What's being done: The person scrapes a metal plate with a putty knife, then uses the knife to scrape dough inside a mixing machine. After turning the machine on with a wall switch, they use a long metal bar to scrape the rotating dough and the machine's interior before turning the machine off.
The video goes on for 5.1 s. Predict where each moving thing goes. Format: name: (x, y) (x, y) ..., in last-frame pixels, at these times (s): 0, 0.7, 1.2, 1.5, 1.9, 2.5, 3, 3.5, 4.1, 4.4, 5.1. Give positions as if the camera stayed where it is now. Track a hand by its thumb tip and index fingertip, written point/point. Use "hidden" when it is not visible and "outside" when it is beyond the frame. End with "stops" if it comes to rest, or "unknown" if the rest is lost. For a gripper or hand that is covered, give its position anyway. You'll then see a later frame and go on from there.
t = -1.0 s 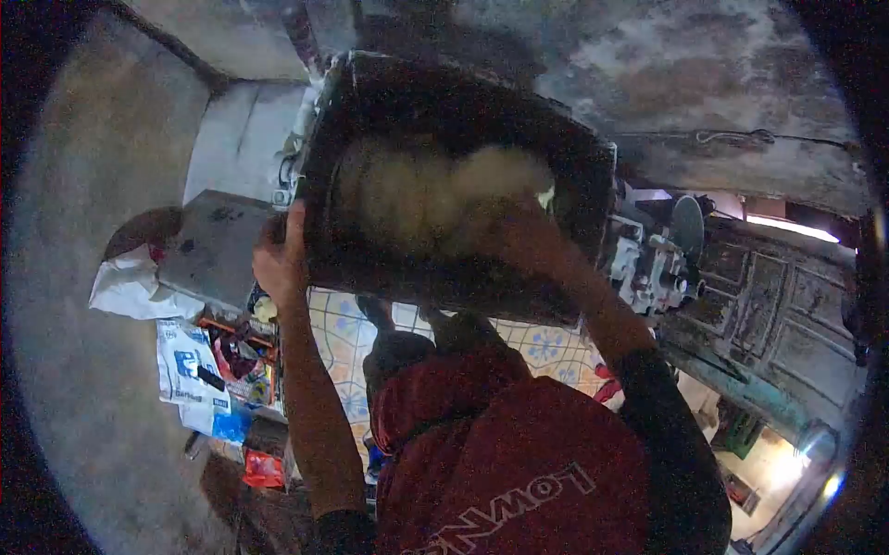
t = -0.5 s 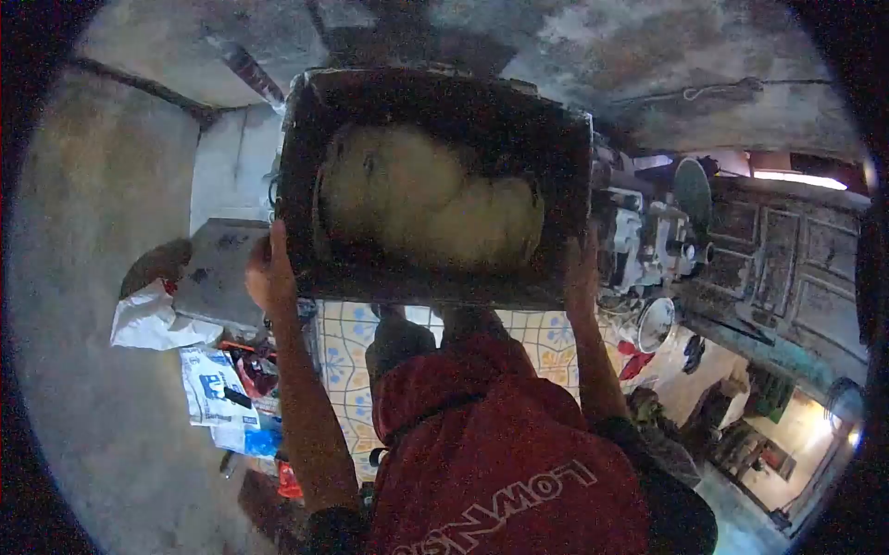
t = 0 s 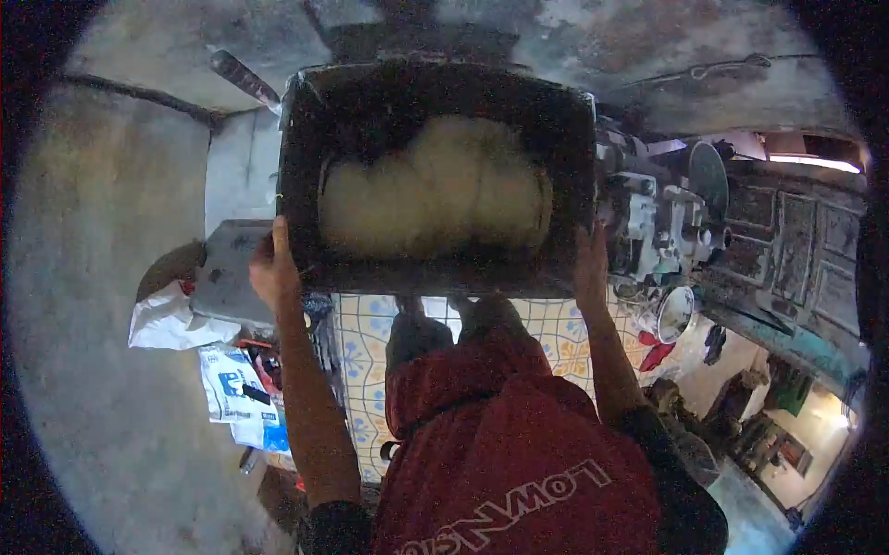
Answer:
right hand: (580, 242)/(595, 221) (579, 241)/(598, 227) (582, 238)/(597, 231) (581, 237)/(594, 232) (572, 242)/(588, 236) (579, 246)/(593, 231) (581, 242)/(583, 238) stops

